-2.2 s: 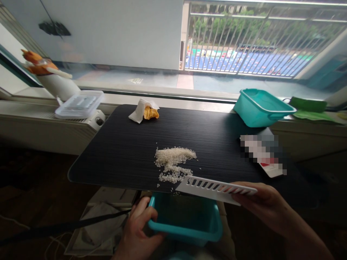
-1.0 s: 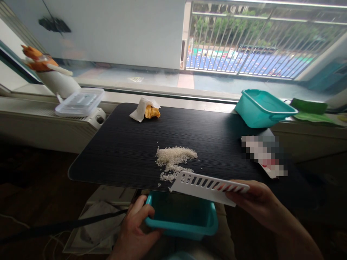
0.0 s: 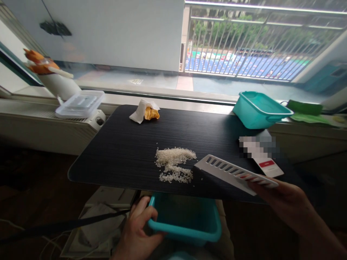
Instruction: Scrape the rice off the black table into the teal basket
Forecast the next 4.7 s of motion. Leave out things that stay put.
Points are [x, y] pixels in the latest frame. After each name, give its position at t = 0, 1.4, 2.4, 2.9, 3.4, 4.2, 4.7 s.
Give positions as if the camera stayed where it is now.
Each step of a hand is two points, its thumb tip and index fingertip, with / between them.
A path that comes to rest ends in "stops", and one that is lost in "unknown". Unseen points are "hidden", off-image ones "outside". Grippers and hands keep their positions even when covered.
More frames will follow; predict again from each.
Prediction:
white slotted plastic scraper: [234, 174] [224, 184] [242, 184] [211, 182] [201, 176] [204, 192] [195, 186]
teal plastic basket: [184, 218] [188, 220] [184, 218] [184, 218] [180, 217] [178, 215] [176, 215]
left hand: [155, 226]/[153, 226] [159, 227]/[157, 227] [158, 224]/[154, 227] [157, 226]/[155, 227] [152, 223]/[150, 223] [152, 222]/[148, 224] [149, 224]/[146, 224]
right hand: [250, 185]/[244, 178] [238, 194]/[230, 188] [260, 199]/[252, 190] [227, 191]/[220, 186] [217, 184]/[209, 181] [219, 195]/[211, 195] [211, 188]/[203, 189]

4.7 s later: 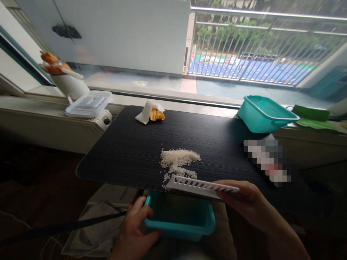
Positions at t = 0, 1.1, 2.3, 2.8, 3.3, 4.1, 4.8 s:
white slotted plastic scraper: [201, 187] [195, 178] [214, 182] [215, 181] [223, 195] [224, 185] [213, 192]
teal plastic basket: [179, 216] [173, 213] hidden [186, 219] stops
right hand: [217, 190]/[208, 191] [208, 185]/[202, 183] [230, 188]/[220, 188] [232, 186]/[223, 186] [240, 199]/[230, 195] [241, 192]/[230, 189] [231, 194]/[221, 192]

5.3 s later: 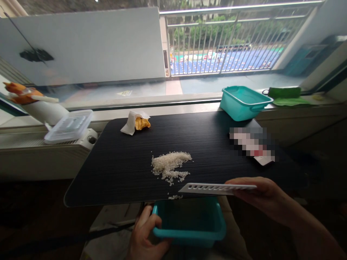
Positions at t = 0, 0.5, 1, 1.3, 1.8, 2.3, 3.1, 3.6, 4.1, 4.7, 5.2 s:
white slotted plastic scraper: [216, 188] [200, 188] [216, 180] [210, 180] [203, 179] [199, 187] [201, 191] [218, 171] [219, 184] [225, 189] [218, 191]
right hand: [233, 192]/[224, 189] [215, 189]/[207, 189] [228, 183]/[220, 182] [224, 184]/[216, 182] [217, 181]/[210, 182] [212, 186]/[205, 186] [213, 190]/[206, 190] [232, 178]/[225, 171] [234, 187]/[227, 184] [241, 193]/[233, 189] [233, 192]/[226, 190]

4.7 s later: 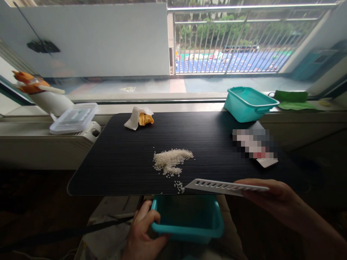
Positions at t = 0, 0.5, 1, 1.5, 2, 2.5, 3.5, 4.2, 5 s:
white slotted plastic scraper: [226, 188] [218, 189] [215, 187] [211, 178] [193, 182] [205, 168] [212, 192] [200, 185] [192, 179]
right hand: [242, 192]/[234, 188] [234, 191]/[227, 189] [231, 191]/[223, 189] [226, 183]/[219, 180] [208, 185]/[201, 186] [219, 173]/[212, 170] [228, 193]/[219, 191] [216, 188]/[208, 187] [205, 180]/[199, 182]

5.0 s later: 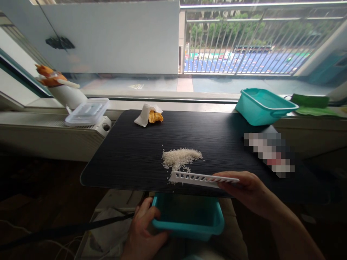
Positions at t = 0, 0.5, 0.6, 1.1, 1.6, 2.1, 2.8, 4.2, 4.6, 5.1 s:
white slotted plastic scraper: [203, 180] [203, 192] [206, 186] [210, 177] [202, 177] [215, 183] [199, 188] [215, 161] [198, 168] [222, 179]
right hand: [218, 182]/[211, 183] [219, 192]/[211, 191] [220, 188]/[212, 187] [225, 181]/[217, 181] [218, 180]/[210, 180] [231, 187]/[223, 185] [214, 188]/[206, 188] [227, 168]/[220, 163] [213, 171]/[205, 170] [238, 187]/[229, 182]

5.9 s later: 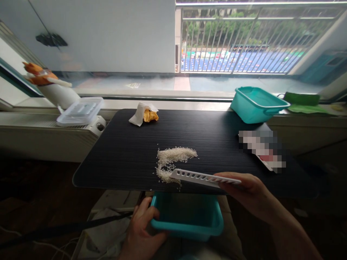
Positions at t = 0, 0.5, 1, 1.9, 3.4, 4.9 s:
white slotted plastic scraper: [204, 178] [212, 188] [210, 187] [194, 186] [212, 184] [202, 181]
teal plastic basket: [187, 216] [186, 215] [184, 214] [178, 211] [186, 217] [181, 214]
left hand: [158, 225]/[157, 224] [158, 224]/[157, 224] [158, 225]/[156, 225] [153, 223]/[150, 224] [158, 226]/[157, 226] [153, 225]/[152, 224]
right hand: [220, 182]/[211, 182] [227, 191]/[219, 189] [226, 191]/[217, 191] [210, 188]/[203, 191] [227, 188]/[219, 187] [215, 184]/[207, 183]

